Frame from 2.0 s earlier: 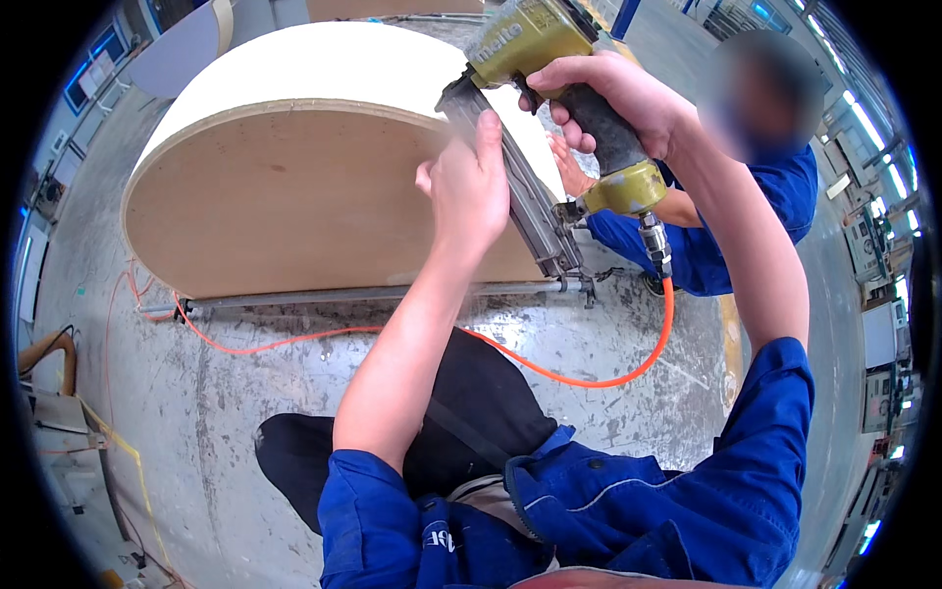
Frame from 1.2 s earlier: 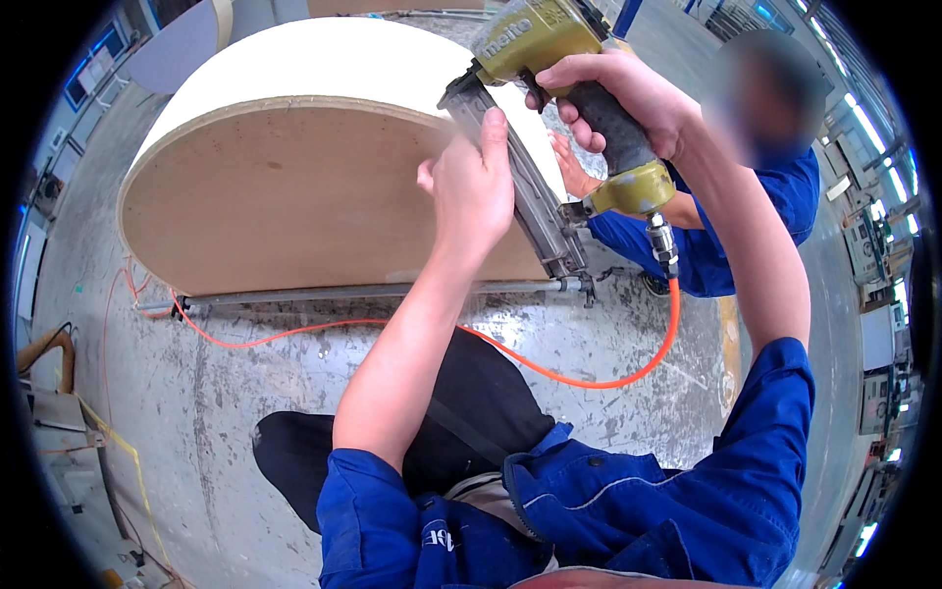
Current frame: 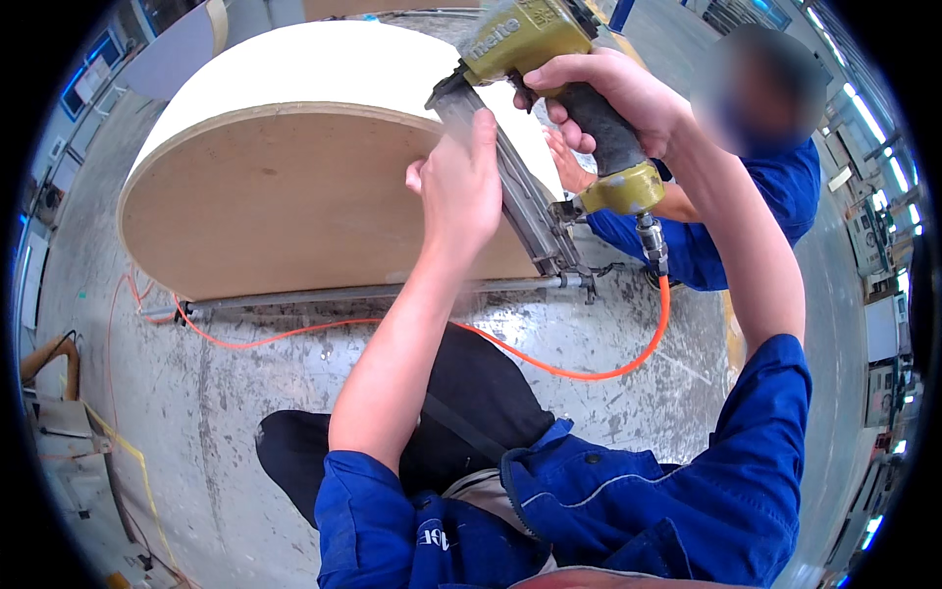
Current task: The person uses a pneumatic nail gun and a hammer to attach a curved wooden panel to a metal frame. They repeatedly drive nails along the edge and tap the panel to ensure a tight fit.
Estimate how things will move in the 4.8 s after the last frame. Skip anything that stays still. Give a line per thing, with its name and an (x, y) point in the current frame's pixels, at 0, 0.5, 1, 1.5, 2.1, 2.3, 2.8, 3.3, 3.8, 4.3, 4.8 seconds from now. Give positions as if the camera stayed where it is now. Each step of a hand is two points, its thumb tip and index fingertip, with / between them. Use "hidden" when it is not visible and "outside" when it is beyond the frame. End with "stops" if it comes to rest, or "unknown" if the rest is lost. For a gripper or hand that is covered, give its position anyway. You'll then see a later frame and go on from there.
yellow-green pneumatic nail gun: (553, 110) (537, 98) (535, 94) (562, 116) (560, 114) (556, 110) (561, 114) (577, 148) (576, 139) (607, 204) (579, 359)
left hand: (478, 116)/(488, 137) (465, 103)/(473, 140) (460, 105)/(472, 138) (496, 119)/(500, 139) (493, 122)/(499, 151) (488, 121)/(495, 147) (498, 121)/(502, 140) (525, 136)/(525, 157) (519, 134)/(515, 152) (431, 301)/(404, 294) (370, 458)/(360, 463)
right hand: (533, 81)/(532, 105) (507, 68)/(508, 98) (501, 67)/(506, 94) (546, 88)/(543, 113) (537, 86)/(529, 113) (533, 83)/(525, 108) (547, 83)/(544, 111) (570, 107)/(563, 131) (561, 102)/(560, 126) (611, 225)/(601, 215) (568, 367)/(572, 368)

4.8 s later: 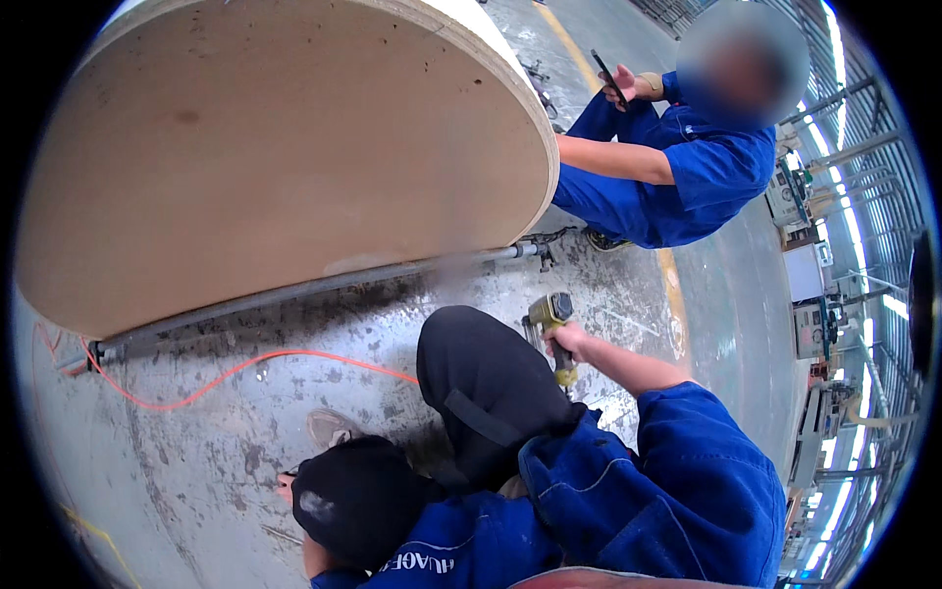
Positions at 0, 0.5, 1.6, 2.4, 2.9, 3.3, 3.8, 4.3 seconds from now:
yellow-green pneumatic nail gun: (552, 327) (524, 333) (495, 329) stops
left hand: (341, 473)/(332, 482) (398, 470)/(394, 478) outside outside outside unknown
right hand: (542, 337)/(546, 338) (515, 352)/(519, 350) (501, 343)/(504, 342) stops

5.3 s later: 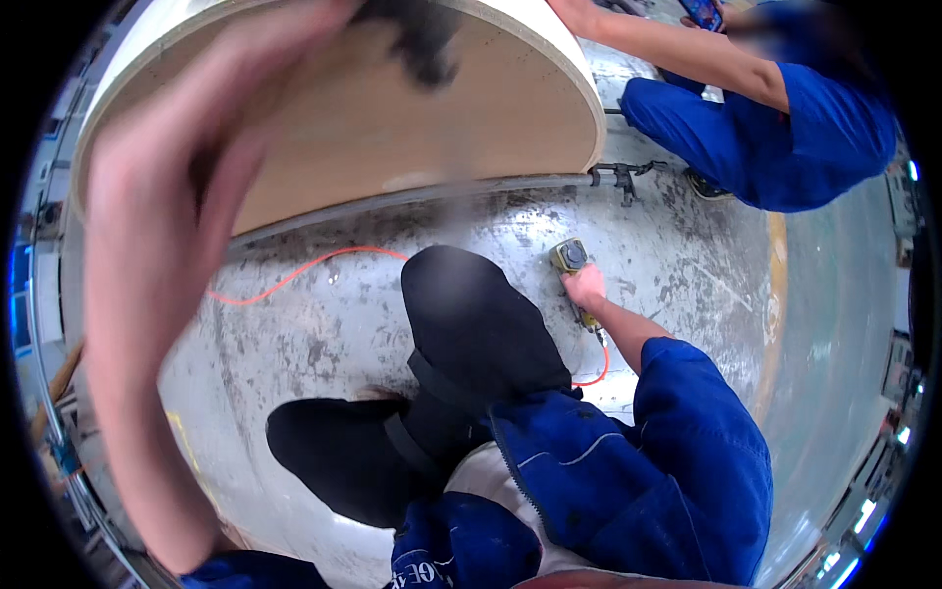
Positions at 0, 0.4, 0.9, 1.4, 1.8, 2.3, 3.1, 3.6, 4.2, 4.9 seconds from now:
yellow-green pneumatic nail gun: (573, 268) (570, 271) (584, 344) (587, 361) (589, 374) (592, 390) hidden hidden hidden hidden
claw hammer with wooden handle: (375, 27) (289, 343) (197, 369) stops
left hand: (263, 132)/(307, 34) (302, 358)/(301, 357) (288, 298)/(289, 294) outside outside outside (83, 201)/(167, 80) (86, 132)/(116, 66) (92, 127)/(127, 46) unknown
right hand: (564, 278)/(577, 280) (564, 287)/(578, 286) (563, 388)/(569, 392) (532, 390)/(539, 399) (535, 385)/(540, 395) (564, 395)/(569, 405) unknown

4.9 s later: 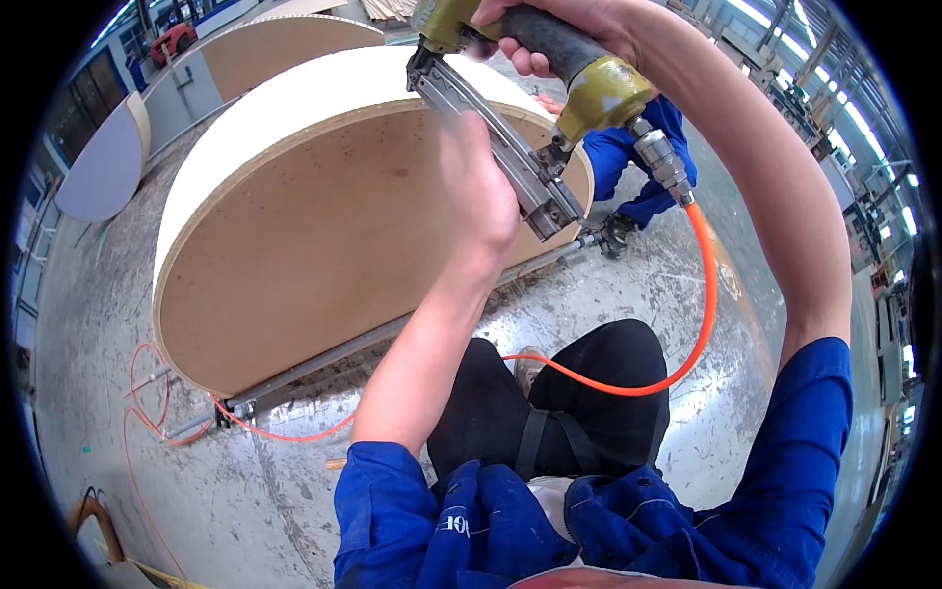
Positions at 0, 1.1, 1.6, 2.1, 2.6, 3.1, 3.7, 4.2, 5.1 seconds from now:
yellow-green pneumatic nail gun: (527, 81) (489, 80) (477, 78) (472, 72) (470, 72) (442, 71) (433, 73) (410, 75) (567, 142)
left hand: (465, 107)/(489, 79) (431, 115)/(447, 87) (423, 122)/(442, 98) (402, 119)/(438, 112) (408, 115)/(431, 94) (378, 125)/(415, 115) (372, 125)/(403, 105) (348, 130)/(387, 117) (380, 407)/(375, 409)
right hand: (480, 17)/(484, 36) (427, 7)/(426, 28) (413, 13)/(417, 31) (401, 11)/(407, 30) (401, 11)/(404, 29) (364, 16)/(375, 32) (354, 16)/(364, 30) (327, 26)/(345, 37) (604, 156)/(590, 138)

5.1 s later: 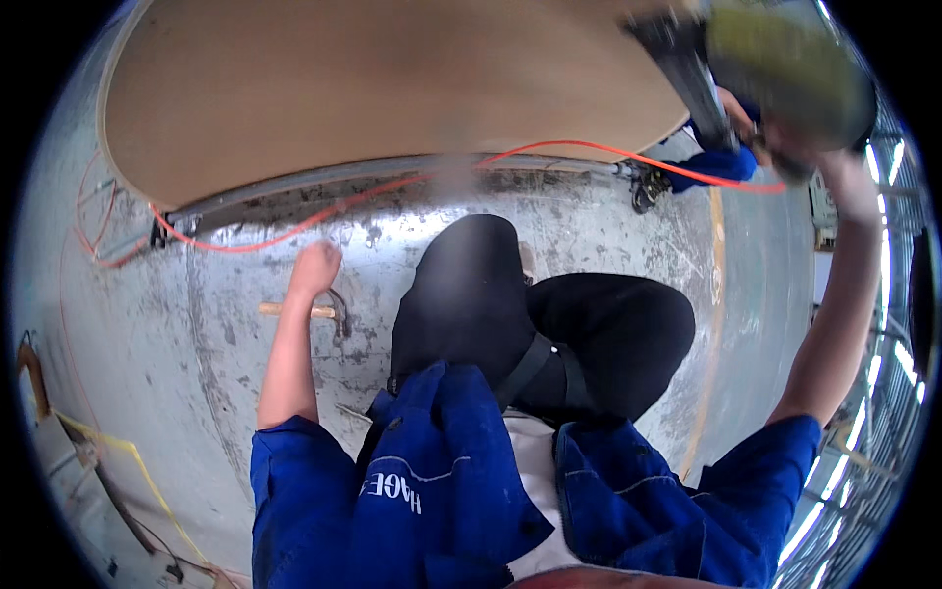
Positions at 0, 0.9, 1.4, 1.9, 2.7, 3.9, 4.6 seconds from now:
yellow-green pneumatic nail gun: (751, 88) hidden hidden (574, 348) stops
claw hammer with wooden handle: (313, 311) (313, 276) hidden hidden hidden hidden hidden
left hand: (350, 252)/(343, 253) (323, 288)/(315, 274) unknown
right hand: (782, 129)/(772, 104) (567, 343)/(569, 349) (552, 342)/(553, 350) stops

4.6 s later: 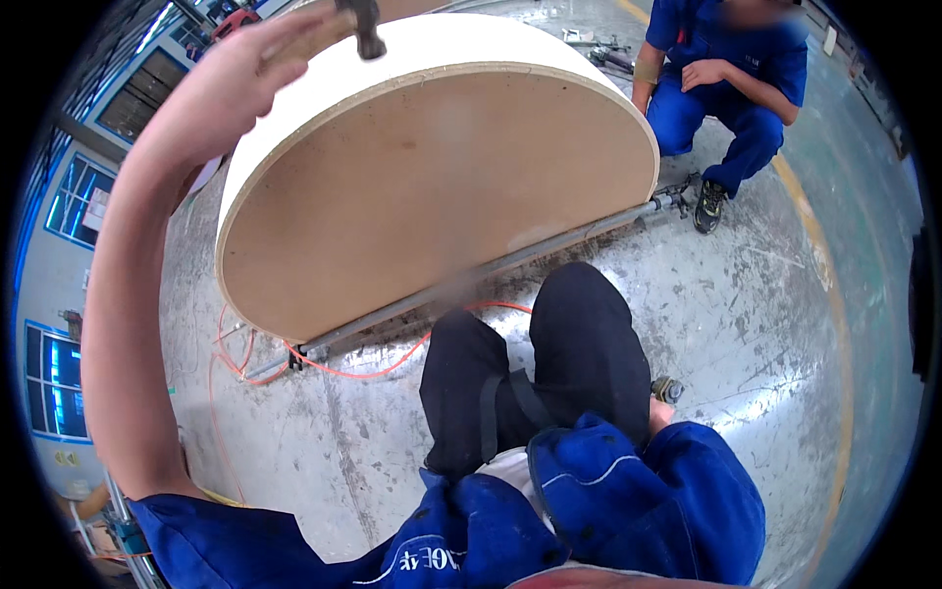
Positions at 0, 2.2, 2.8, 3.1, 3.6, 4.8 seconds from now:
yellow-green pneumatic nail gun: (667, 392) (677, 400) (677, 398) (682, 405) (669, 400) (670, 398)
claw hammer with wooden handle: (316, 37) (272, 88) (236, 90) (272, 79) (253, 140) (243, 173)
left hand: (299, 54)/(319, 1) (277, 107)/(278, 72) (266, 111)/(264, 79) (259, 126)/(255, 98) (256, 158)/(243, 125) (250, 187)/(237, 156)

